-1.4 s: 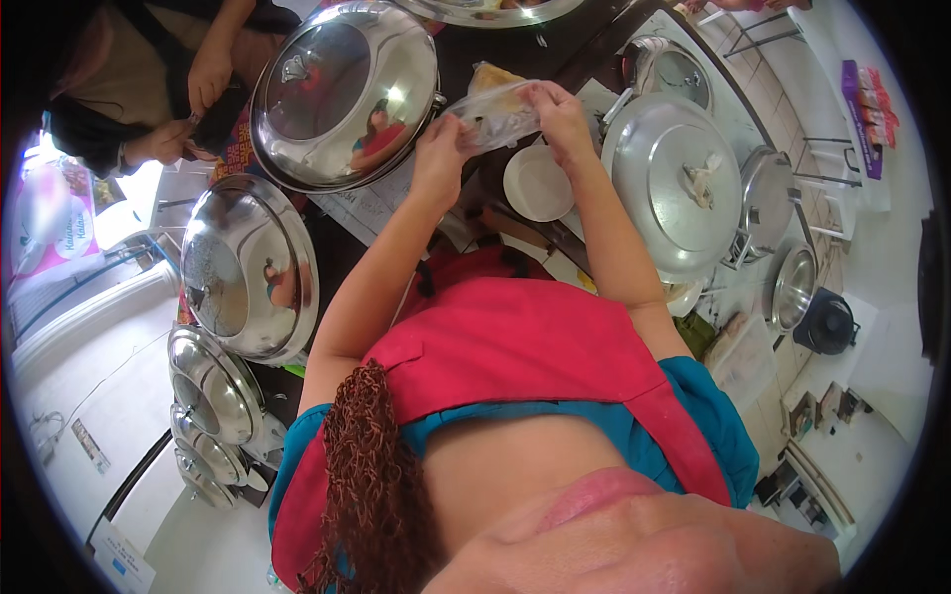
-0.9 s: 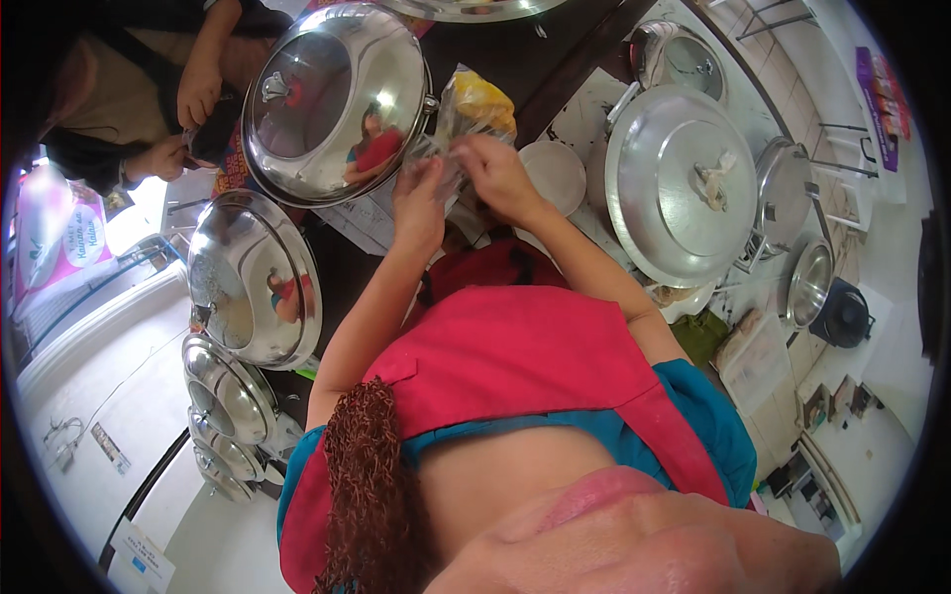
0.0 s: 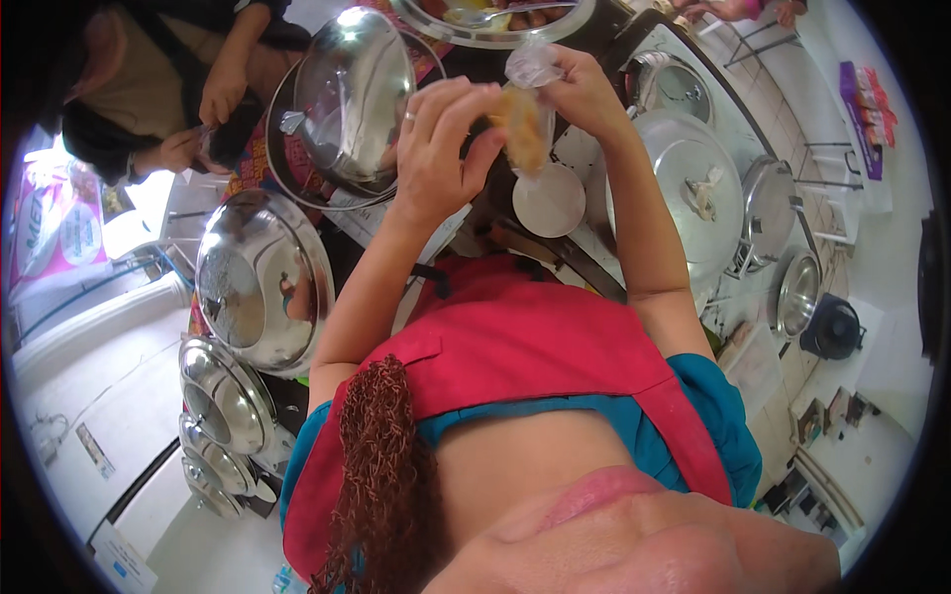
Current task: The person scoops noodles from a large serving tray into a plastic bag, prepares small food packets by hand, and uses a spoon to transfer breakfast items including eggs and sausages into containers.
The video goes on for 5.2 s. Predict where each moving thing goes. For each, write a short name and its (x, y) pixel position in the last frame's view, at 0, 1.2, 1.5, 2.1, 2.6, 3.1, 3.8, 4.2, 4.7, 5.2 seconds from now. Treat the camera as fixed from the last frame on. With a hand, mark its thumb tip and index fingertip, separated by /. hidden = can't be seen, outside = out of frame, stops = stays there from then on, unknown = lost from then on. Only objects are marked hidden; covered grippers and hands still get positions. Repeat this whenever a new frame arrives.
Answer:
small plastic bag of yellow egg: (523, 125) (559, 174) (609, 175) (580, 295) (591, 357) (693, 328) (696, 309) stops
domed steel lid with glass top: (354, 98) (354, 98) (354, 98) (354, 98) (354, 98) (354, 98) (354, 98) (354, 98) (354, 99) (354, 42)
metal serving spoon: (508, 12) (508, 12) (508, 12) (508, 12) (508, 12) (508, 12) (508, 12) (508, 12) (494, 15) outside
left hand: (513, 142)/(493, 83) (555, 173)/(548, 161) (582, 128)/(591, 121) (579, 321)/(600, 288) (617, 355)/(617, 343) (671, 360)/(683, 340) (527, 337)/(531, 316) (352, 176)/(327, 158) (298, 114)/(284, 112) (317, 31)/(317, 13)
right hand: (529, 84)/(511, 69) (626, 172)/(623, 162) (585, 156)/(556, 160) (599, 290)/(602, 281) (609, 360)/(620, 350) (712, 325)/(709, 318) (761, 296)/(766, 288) (610, 112)/(605, 100) (545, 9)/outside (610, 16)/(604, 24)

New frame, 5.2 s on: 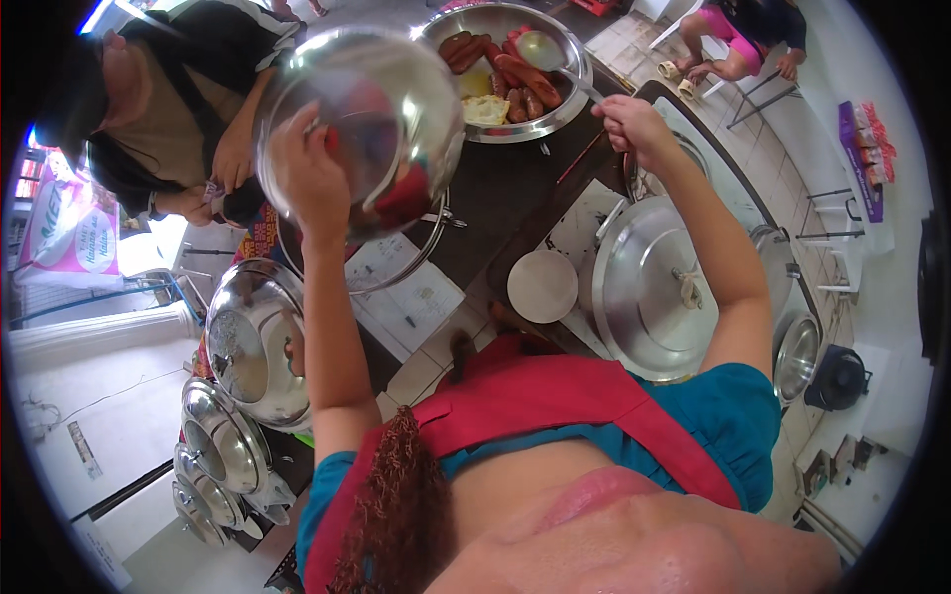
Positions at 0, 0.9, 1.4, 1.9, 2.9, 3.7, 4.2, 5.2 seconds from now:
domed steel lid with glass top: (360, 134) (493, 71) (482, 75) (495, 59) stops
metal serving spoon: (566, 73) (720, 176) (684, 161) (410, 449) hidden hidden hidden hidden
translucent white carrier bag: hidden hidden hidden hidden hidden (262, 470) (294, 528) (527, 508)
left hand: (324, 125)/(323, 107) (492, 31)/(513, 24) (529, 67)/(518, 25) (432, 483)/(428, 477) (372, 526)/(367, 523) (269, 466)/(260, 461) (296, 530)/(300, 527) (511, 507)/(520, 496)
right hand: (607, 105)/(602, 113) (737, 234)/(726, 239) (713, 238)/(702, 243) (451, 427)/(460, 430) (352, 466)/(357, 466) (311, 526)/(310, 521) (305, 518)/(289, 511) (543, 525)/(547, 513)

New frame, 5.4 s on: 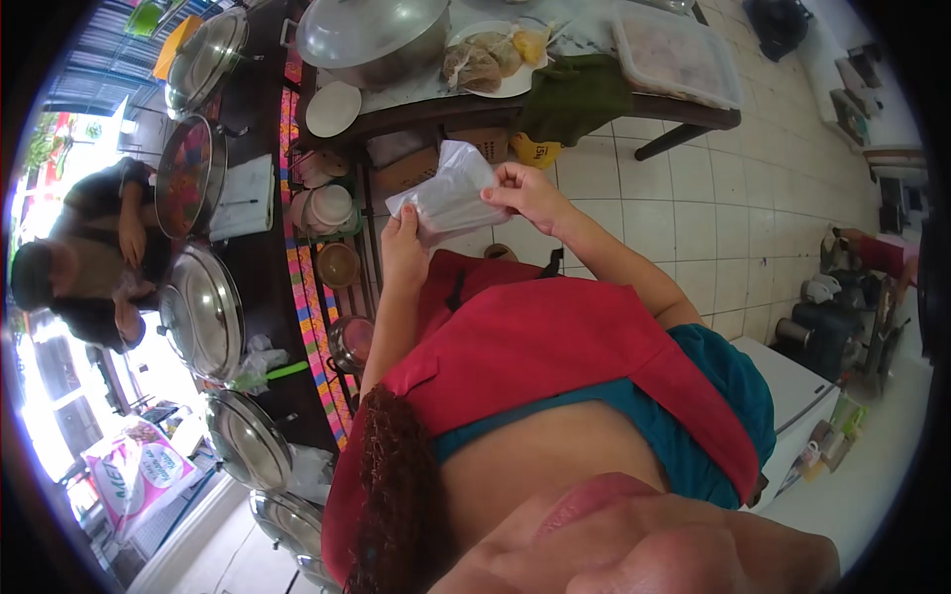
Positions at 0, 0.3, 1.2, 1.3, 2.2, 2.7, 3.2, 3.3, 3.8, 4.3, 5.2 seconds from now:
translucent white carrier bag: (450, 196) (473, 189) (453, 46) (459, 43) (476, 57) (508, 63) (498, 87) (514, 83) (474, 79) (483, 75) (466, 88)
left hand: (407, 201)/(425, 197) (462, 175)/(459, 176) (455, 76)/(449, 79) (467, 74)/(464, 81) (474, 50)/(467, 49) (486, 52)/(494, 54) (449, 73)/(455, 70) (475, 89)/(467, 82) (445, 88)/(447, 85) (447, 76)/(429, 81) (408, 120)/(401, 110)
right hand: (487, 196)/(489, 185) (483, 170)/(480, 139) (492, 80)/(496, 52) (486, 86)/(486, 54) (489, 58)/(499, 46) (516, 63)/(517, 64) (538, 97)/(536, 83) (543, 88)/(548, 65) (529, 90)/(507, 71) (507, 77)/(496, 65) (508, 107)/(478, 56)

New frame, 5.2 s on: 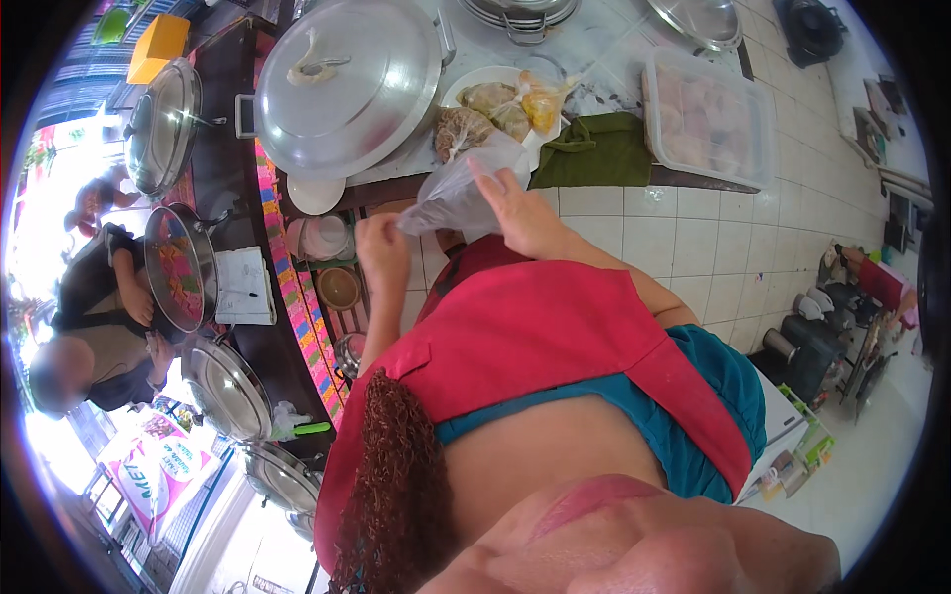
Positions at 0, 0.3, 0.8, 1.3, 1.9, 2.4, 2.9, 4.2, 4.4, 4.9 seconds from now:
small plastic bag of yellow egg: (542, 107) (542, 107) (540, 109) (629, 161) (510, 133) (423, 255) (411, 209) (618, 77) stops
translucent white carrier bag: (461, 193) (457, 211) (487, 203) (511, 24) (482, 145) (439, 234) (423, 201) (596, 68) stops
small plastic bag of brown noodles: (462, 132) (462, 132) (462, 132) (462, 132) (462, 132) (462, 132) (499, 124) (580, 73) (595, 65) (595, 65)
left hand: (398, 224)/(389, 210) (403, 237)/(415, 228) (441, 160)/(444, 161) (580, 30)/(578, 36) (522, 158)/(532, 154) (377, 247)/(399, 234) (366, 233)/(381, 210) (542, 48)/(551, 49) (552, 49)/(553, 57) (550, 59)/(535, 66)
right hand: (507, 225)/(475, 165) (505, 220)/(485, 167) (544, 102)/(559, 98) (649, 159)/(646, 154) (531, 131)/(521, 123) (486, 154)/(474, 143) (529, 107)/(525, 106) (568, 82)/(571, 75) (504, 118)/(512, 101) (502, 109)/(502, 102)

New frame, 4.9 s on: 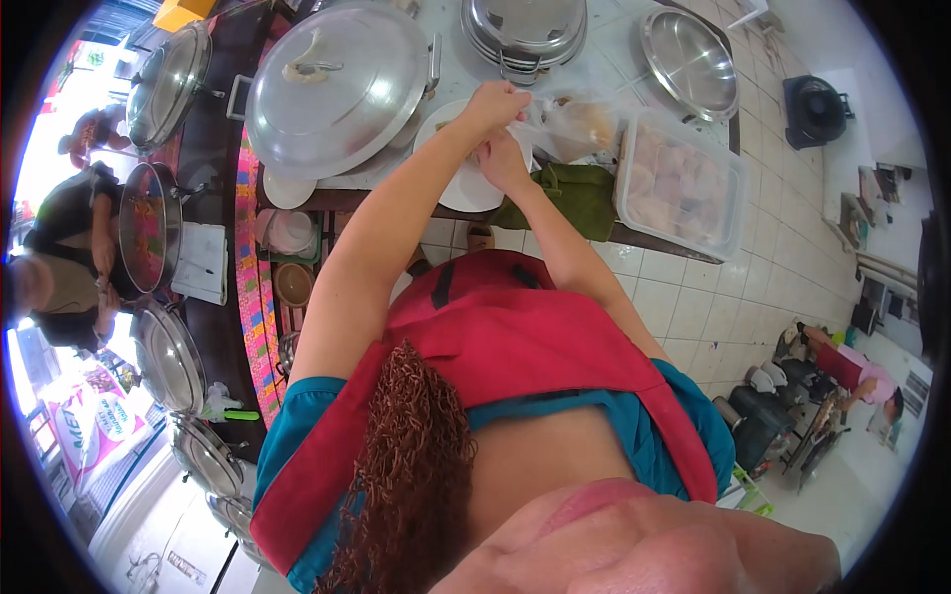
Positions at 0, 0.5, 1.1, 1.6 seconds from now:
small plastic bag of greenish food: (478, 147) (562, 172) (539, 112) (537, 122)
right hand: (478, 144)/(479, 137) (586, 137)/(584, 145) (558, 80)/(555, 86) (569, 108)/(586, 96)

